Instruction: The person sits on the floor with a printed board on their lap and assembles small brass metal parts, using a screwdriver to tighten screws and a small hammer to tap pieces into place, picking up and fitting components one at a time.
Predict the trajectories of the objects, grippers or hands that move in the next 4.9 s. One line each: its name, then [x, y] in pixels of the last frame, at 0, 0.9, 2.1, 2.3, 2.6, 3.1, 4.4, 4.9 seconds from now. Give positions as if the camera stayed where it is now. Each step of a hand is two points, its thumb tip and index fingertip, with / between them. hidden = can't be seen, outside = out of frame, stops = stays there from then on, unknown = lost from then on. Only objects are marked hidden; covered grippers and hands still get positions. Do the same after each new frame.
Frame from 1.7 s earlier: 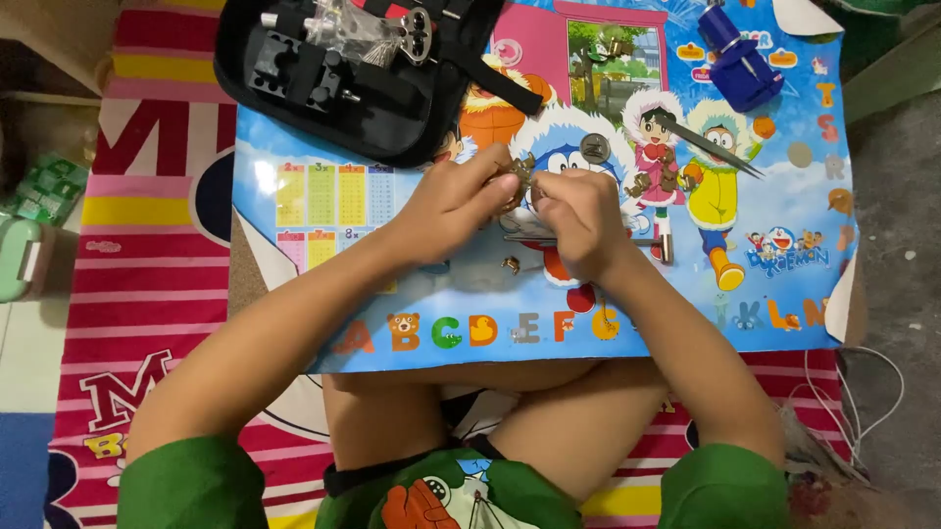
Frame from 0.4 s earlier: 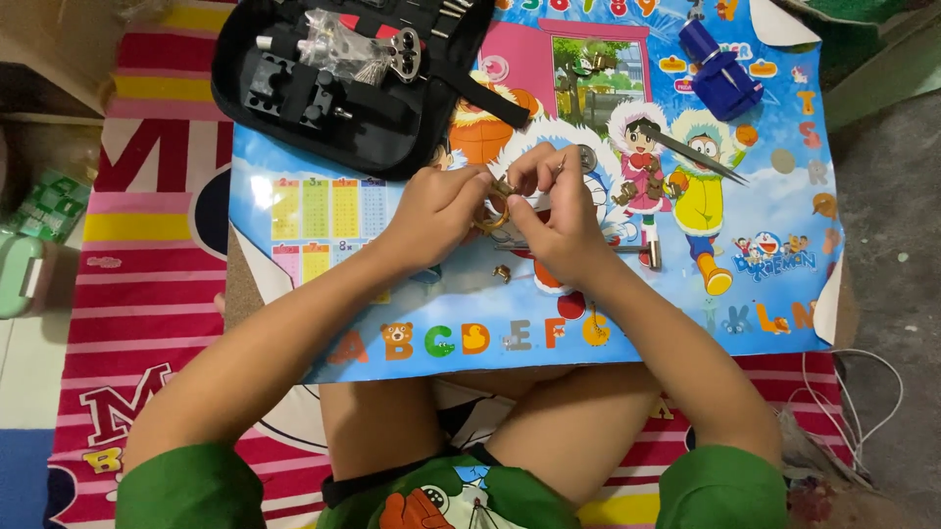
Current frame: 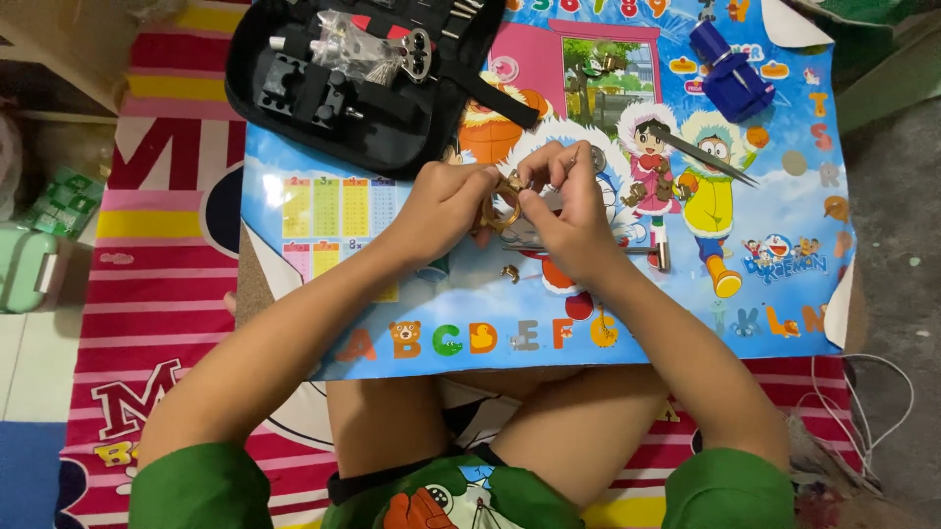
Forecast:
gold watch case ring: [501, 206] [504, 212] [506, 193] [509, 193] [510, 196] [527, 192] [519, 211] [512, 221]
left hand: [490, 168]/[489, 227] [495, 180]/[500, 205] [497, 166]/[505, 172] [490, 167]/[502, 175] [487, 169]/[499, 176] [485, 171]/[487, 177] [516, 203]/[517, 198] [514, 210]/[517, 204]
right hand: [524, 190]/[554, 183] [520, 194]/[552, 188] [525, 176]/[550, 182] [527, 171]/[550, 180] [531, 168]/[556, 178] [546, 165]/[579, 175] [533, 197]/[576, 182] [532, 207]/[571, 195]

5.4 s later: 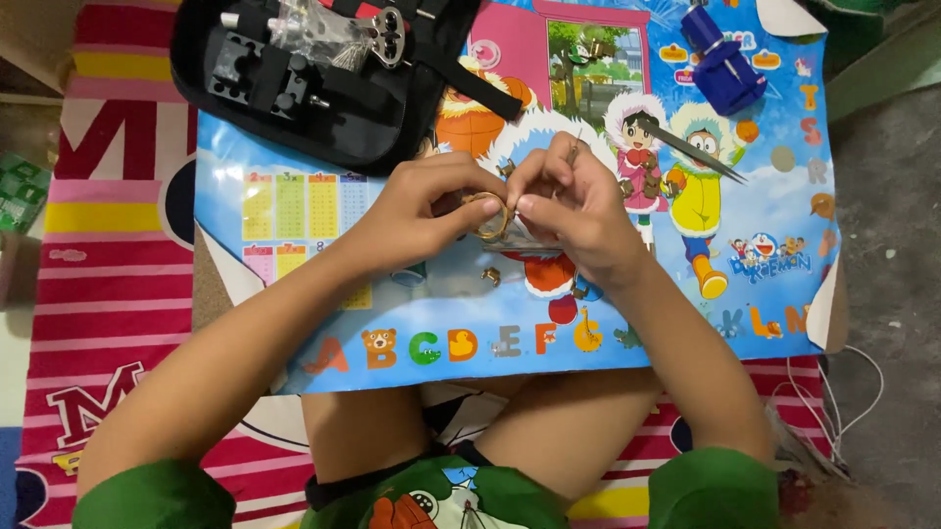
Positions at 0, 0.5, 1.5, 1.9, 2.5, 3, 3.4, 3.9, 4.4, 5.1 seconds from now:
gold watch case ring: [488, 216] [480, 175] [502, 155] [501, 157] [508, 167] [505, 178] [504, 192] [507, 197] [507, 199] [503, 185]
left hand: [495, 204]/[507, 199] [490, 176]/[479, 147] [500, 190]/[514, 164] [492, 183]/[503, 151] [473, 178]/[507, 161] [486, 187]/[504, 158] [497, 197]/[507, 173] [494, 197]/[505, 184] stops
right hand: [519, 203]/[567, 185] [514, 188]/[541, 230] [522, 182]/[565, 191] [515, 188]/[562, 192] [513, 179]/[569, 196] [520, 190]/[567, 213] [531, 184]/[573, 200] [527, 189]/[564, 188] [526, 191]/[576, 211] [541, 183]/[550, 215]

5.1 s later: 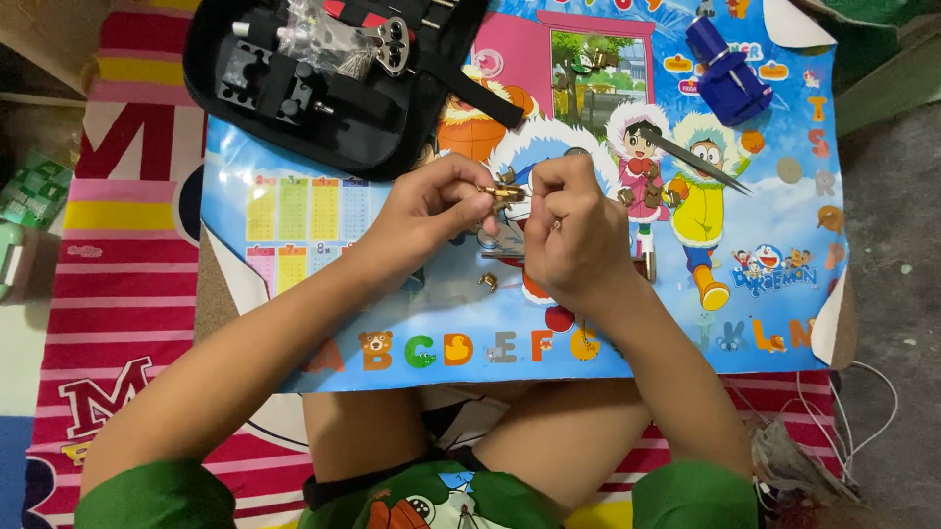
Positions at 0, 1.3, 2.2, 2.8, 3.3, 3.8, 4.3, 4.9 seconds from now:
gold watch case ring: [504, 193] [491, 201] [469, 220] [450, 216] [441, 186] [455, 190] [467, 193] [458, 170]
small metal hammer: [518, 257] [518, 257] [518, 257] [518, 257] [518, 257] [518, 257] [552, 229] [597, 192]
left hand: [494, 202]/[504, 189] [474, 186]/[489, 183] [459, 168]/[462, 209] [441, 154]/[442, 199] [424, 143]/[430, 173] [485, 190]/[491, 178] [477, 205]/[475, 187] [475, 191]/[474, 165]
right hand: [542, 191]/[550, 223] [507, 210]/[509, 213] [471, 244]/[475, 272] [454, 237]/[460, 251] [465, 230]/[480, 275] [580, 258]/[559, 204] [569, 248]/[562, 242] [614, 129]/[639, 135]

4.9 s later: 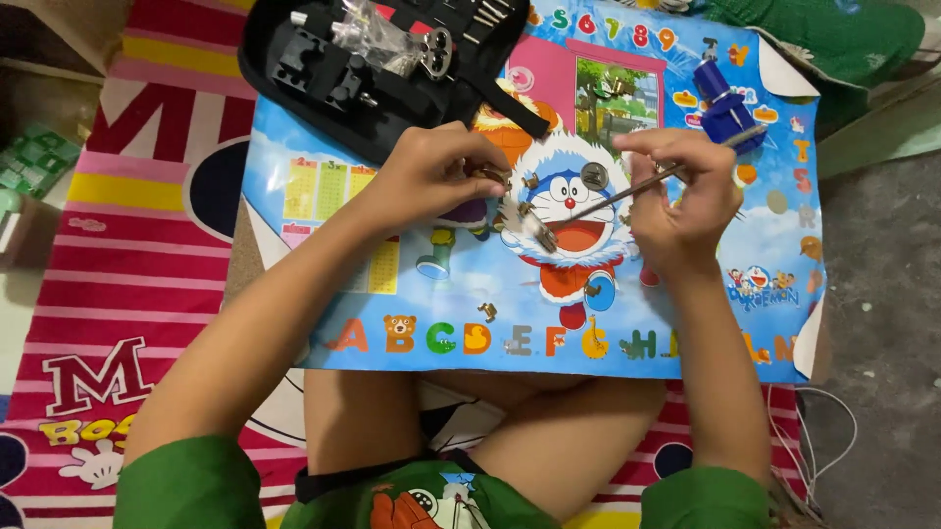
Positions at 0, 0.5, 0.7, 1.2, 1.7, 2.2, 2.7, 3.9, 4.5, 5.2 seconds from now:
gold watch case ring: [490, 175] [484, 166] [479, 158] [466, 133] [469, 135] [470, 134] [467, 134] [473, 134] [467, 143] [466, 142]
small metal hammer: [647, 182] [607, 168] [587, 151] [560, 184] [553, 172] [551, 170] [557, 170] [556, 174] [553, 181] [541, 204]
left hand: [503, 194]/[505, 171] [501, 182]/[504, 158] [501, 174]/[502, 148] [481, 138]/[483, 119] [485, 140]/[488, 123] [471, 127]/[476, 129] [472, 128]/[477, 129] [476, 133]/[479, 134] [473, 142]/[475, 140] [473, 140]/[473, 140]
right hand: [633, 148]/[657, 153] [589, 169]/[606, 212] [592, 179]/[585, 166] [582, 193]/[580, 213] [581, 194]/[567, 207] [585, 194]/[566, 190] [588, 198]/[570, 191] [585, 204]/[570, 193] [599, 202]/[579, 188] [570, 215]/[558, 208]

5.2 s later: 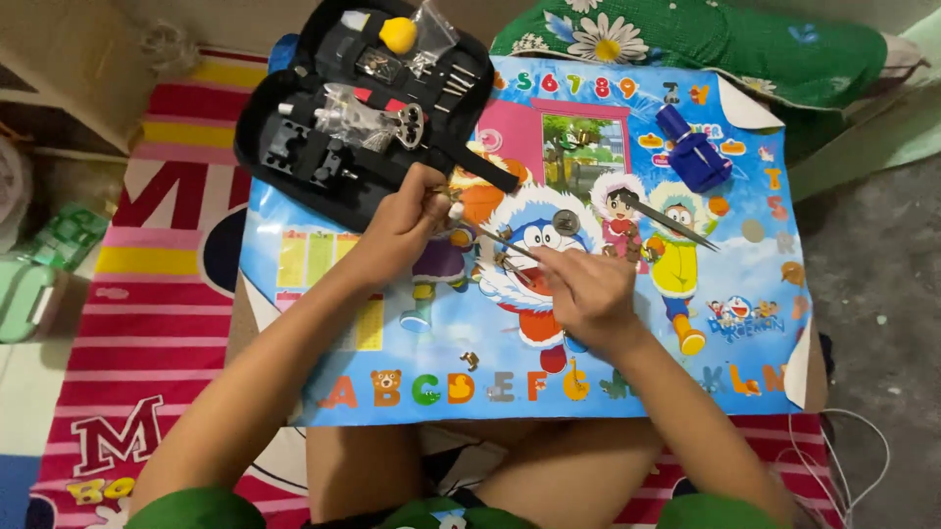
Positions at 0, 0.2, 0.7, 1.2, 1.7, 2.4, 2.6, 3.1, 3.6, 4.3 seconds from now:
gold watch case ring: [440, 197] [441, 195] [442, 193] [437, 194] [445, 208] [475, 246] [471, 249] [456, 243] [466, 228] [463, 228]
small metal hammer: [513, 248] [530, 233] [524, 229] [524, 223] [516, 228] [511, 236] stops
left hand: [445, 195]/[447, 194] [444, 195]/[447, 193] [442, 194]/[447, 193] [438, 195]/[445, 193] [450, 212]/[452, 203] [471, 251]/[473, 240] [471, 254]/[471, 247] [455, 235]/[457, 237] [460, 232]/[462, 224] [468, 233]/[468, 229]
right hand: [542, 257]/[530, 251] [550, 248]/[538, 246] [551, 249]/[539, 240] [561, 244]/[545, 231] [534, 243]/[541, 239] [495, 256]/[481, 246] [489, 254]/[480, 252] [477, 259]/[472, 268] [472, 261]/[479, 223] [467, 293]/[484, 318]

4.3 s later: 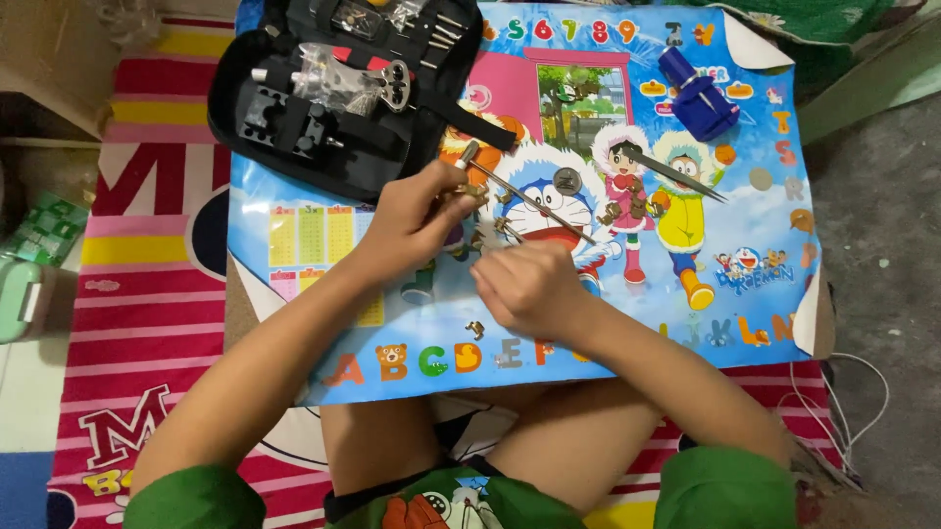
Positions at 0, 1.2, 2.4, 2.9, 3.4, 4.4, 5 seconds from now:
dark metal tweezers: [679, 176] hidden [568, 206] [558, 221] [528, 218] [556, 201] [580, 198]
left hand: [471, 198]/[470, 193] [473, 209]/[473, 192] [485, 209]/[473, 214] [479, 206]/[454, 203] [474, 208]/[465, 182] stops
right hand: [474, 260]/[493, 284] [634, 155]/[648, 146] [582, 205]/[586, 194] [554, 223]/[569, 213] [513, 223]/[533, 205] [558, 202]/[579, 196] [567, 197]/[595, 194]

